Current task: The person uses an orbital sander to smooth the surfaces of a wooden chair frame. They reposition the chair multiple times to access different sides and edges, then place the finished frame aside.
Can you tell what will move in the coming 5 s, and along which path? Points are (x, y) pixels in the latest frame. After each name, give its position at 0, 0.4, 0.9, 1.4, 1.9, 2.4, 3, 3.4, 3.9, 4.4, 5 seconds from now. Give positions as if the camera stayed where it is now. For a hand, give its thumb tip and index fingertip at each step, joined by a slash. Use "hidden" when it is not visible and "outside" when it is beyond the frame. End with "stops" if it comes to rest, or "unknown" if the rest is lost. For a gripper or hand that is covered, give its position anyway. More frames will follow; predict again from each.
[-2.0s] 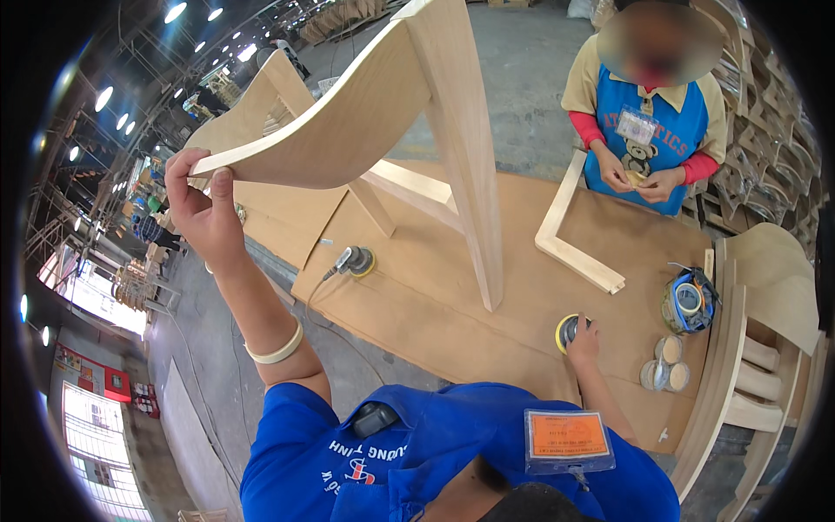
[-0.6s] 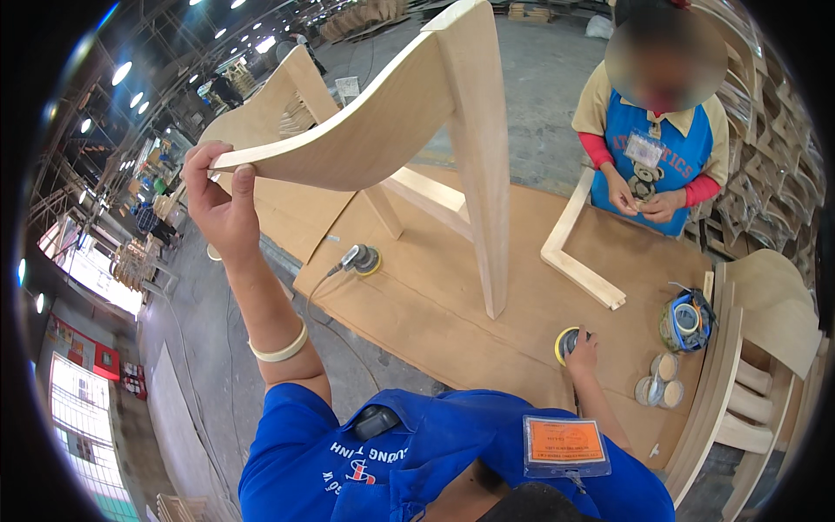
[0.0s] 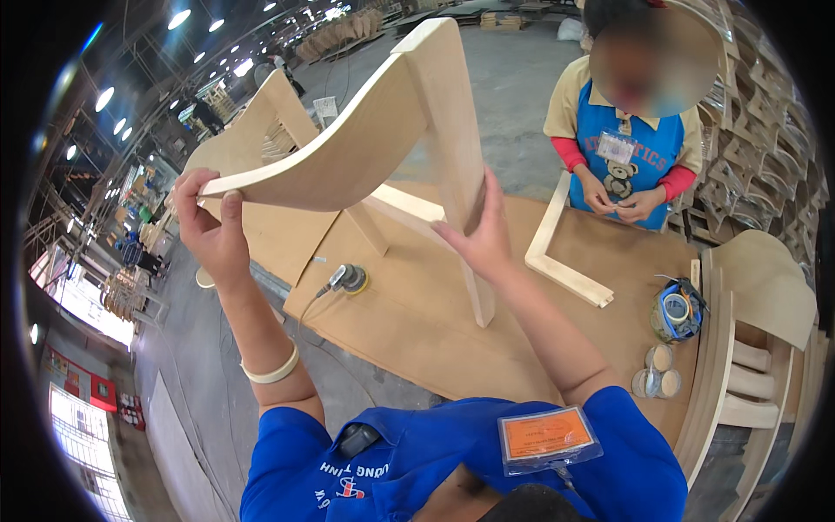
wooden chair back frame: (378, 170) (376, 156) (384, 153) (390, 154) (363, 154) (357, 145) (355, 165) (344, 160) (331, 166) (313, 189) (270, 205)
orbital sander with yellow pad and thick black cord: (546, 352) (505, 372) stops
left hand: (237, 187)/(214, 175) (236, 177)/(211, 160) (212, 171)/(203, 160) (272, 154)/(265, 144) (240, 188)/(238, 184) (231, 211)/(225, 209) (223, 230)/(214, 205) (219, 230)/(202, 200) (214, 217)/(202, 189) (200, 223)/(190, 199) (185, 249)/(177, 222)
right hand: (437, 227)/(485, 168) (440, 191)/(487, 138) (468, 182)/(519, 133) (508, 175)/(551, 129) (500, 158)/(523, 118) (487, 162)/(496, 148) (486, 176)/(498, 167) (468, 188)/(485, 166) (430, 200)/(440, 168) (480, 143)/(495, 124) outside

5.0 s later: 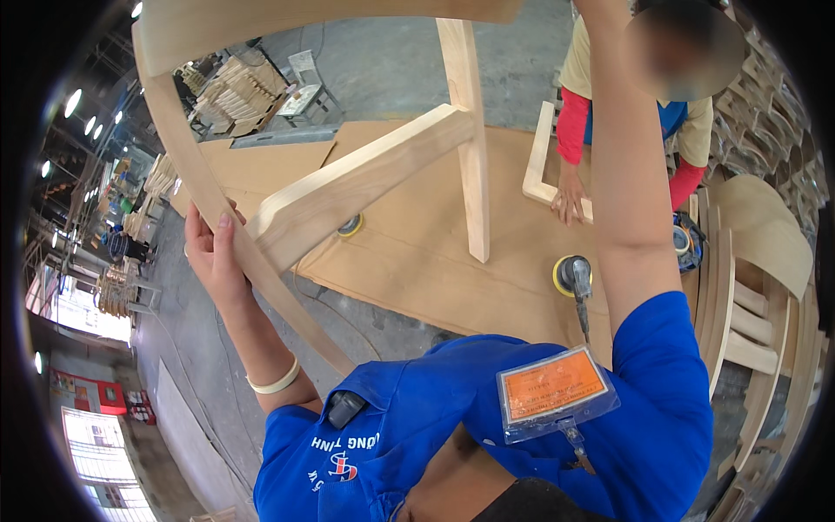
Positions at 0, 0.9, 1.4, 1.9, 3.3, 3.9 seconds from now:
wooden chair back frame: (350, 150) (352, 189) (377, 214) (378, 220) (364, 212) (365, 215)
orbital sander with yellow pad and thick black cord: (574, 275) (574, 275) (574, 275) (567, 275) (454, 236) (461, 242)
left hand: (226, 213)/(207, 188) (218, 205)/(212, 166) (281, 210)/(280, 168) (326, 184)/(296, 155) (331, 199)/(332, 159) (331, 201)/(331, 161)
right hand: outside (472, 197)/(499, 192) (489, 247)/(501, 231) (567, 282)/(580, 252) (482, 266)/(467, 211) (484, 272)/(474, 215)

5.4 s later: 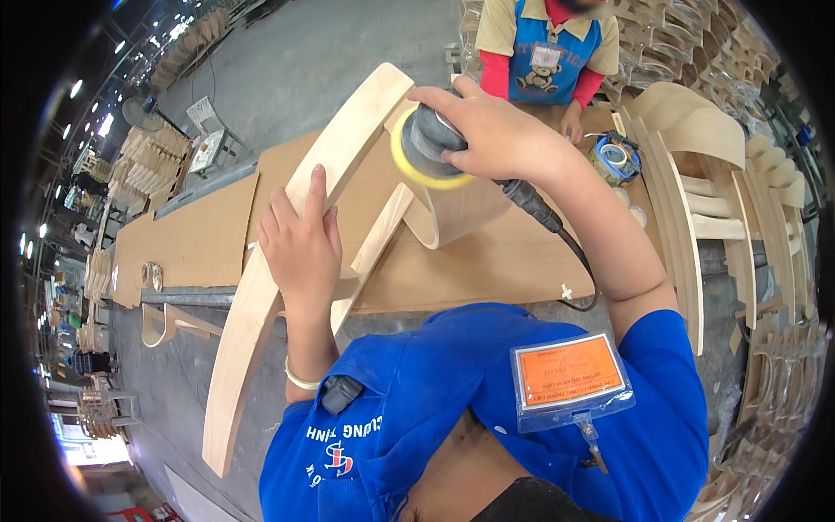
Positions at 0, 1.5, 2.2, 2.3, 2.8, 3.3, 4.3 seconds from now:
wooden chair back frame: (350, 215) (336, 221) (338, 206) (339, 205) (339, 209) (336, 220) (383, 206)
orbital sander with yellow pad and thick black cord: (432, 144) (402, 126) (459, 178) (463, 190) (466, 172) (526, 250) (554, 232)
left hand: (326, 213)/(320, 169) (300, 192)/(294, 155) (284, 186)/(278, 151) (283, 186)/(277, 150) (279, 186)/(272, 151) (256, 176)/(250, 147) (307, 225)/(300, 181)
right hand: (454, 152)/(419, 97) (408, 119)/(369, 82) (465, 214)/(451, 179) (467, 220)/(455, 185) (471, 209)/(457, 176) (531, 268)/(525, 233) (544, 231)/(545, 201)

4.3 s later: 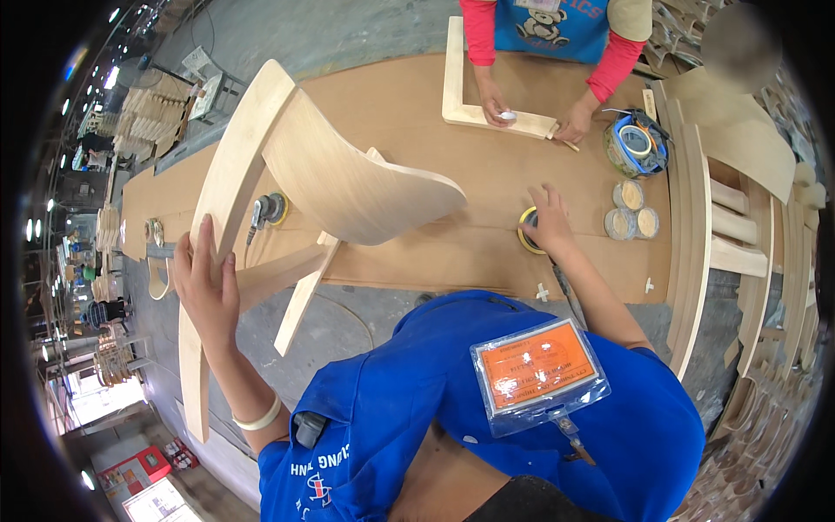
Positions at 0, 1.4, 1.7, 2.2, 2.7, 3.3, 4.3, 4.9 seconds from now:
wooden chair back frame: (300, 222) (373, 359) (385, 356) (388, 338) (302, 323) (188, 217) (198, 181) (163, 237)
left hand: (224, 256)/(206, 218) (431, 412)/(415, 373) (342, 332)/(344, 324) (337, 321)/(361, 317) (246, 375)/(252, 332) (183, 330)/(185, 281) (191, 266)/(196, 267) (133, 333)/(126, 318)
right hand: (525, 223)/(532, 187) (508, 290)/(498, 283) (527, 306)/(513, 299) (552, 321)/(534, 319) (522, 240)/(513, 223) (459, 147)/(438, 84) outside (134, 195)/(128, 158)

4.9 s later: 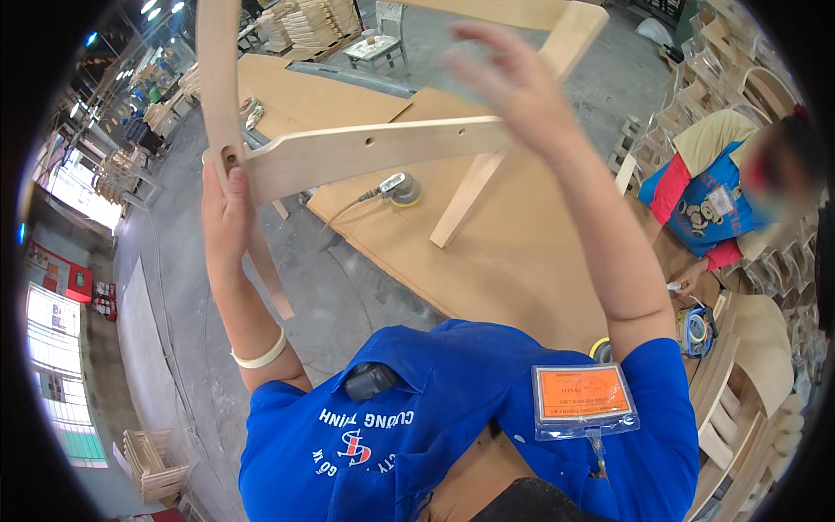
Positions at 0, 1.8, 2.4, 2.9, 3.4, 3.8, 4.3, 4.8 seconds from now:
wooden chair back frame: (372, 124) (445, 158) (408, 160) (403, 160) (401, 172) (402, 152) (406, 151) (414, 167)
orbital sander with silver lever and thin hose: (399, 189) (399, 189) (399, 189) (399, 189) (399, 189) (411, 179) (394, 221) (328, 223)
left hand: (239, 171)/(231, 149) (374, 166)/(399, 173) (369, 176)/(385, 185) (372, 174)/(386, 182) (391, 258)/(400, 285) (407, 230)/(400, 222) (389, 243)/(389, 244) (309, 246)/(308, 244)
right hand: (460, 67)/(460, 32) (520, 225)/(517, 219) (447, 174)/(464, 179) (458, 176)/(461, 180) (468, 192)/(467, 199) (455, 172)/(455, 180) (454, 172)/(455, 181) (471, 197)/(469, 203)

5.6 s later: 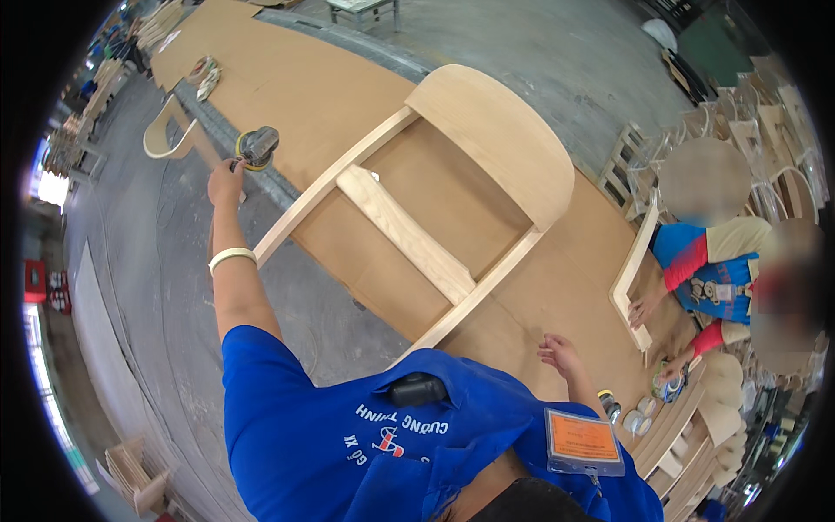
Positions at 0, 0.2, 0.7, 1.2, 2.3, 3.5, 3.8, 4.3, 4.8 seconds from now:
orbital sander with silver lever and thin hose: (257, 146) (300, 123) (321, 143) (325, 148) stops
left hand: (243, 161)/(234, 162) (279, 137)/(271, 135) (301, 171)/(297, 165) (408, 234)/(396, 214) (525, 402)/(515, 397) (412, 364)/(393, 355) (407, 364)/(388, 352) (570, 439)/(570, 424) unknown
right hand: (547, 337)/(543, 336) (546, 354)/(542, 352) (527, 353)/(527, 350) (492, 371)/(484, 373) (542, 424)/(534, 423) (539, 417)/(537, 410) (532, 420)/(528, 414) (524, 421)/(523, 414) (523, 429)/(522, 422)

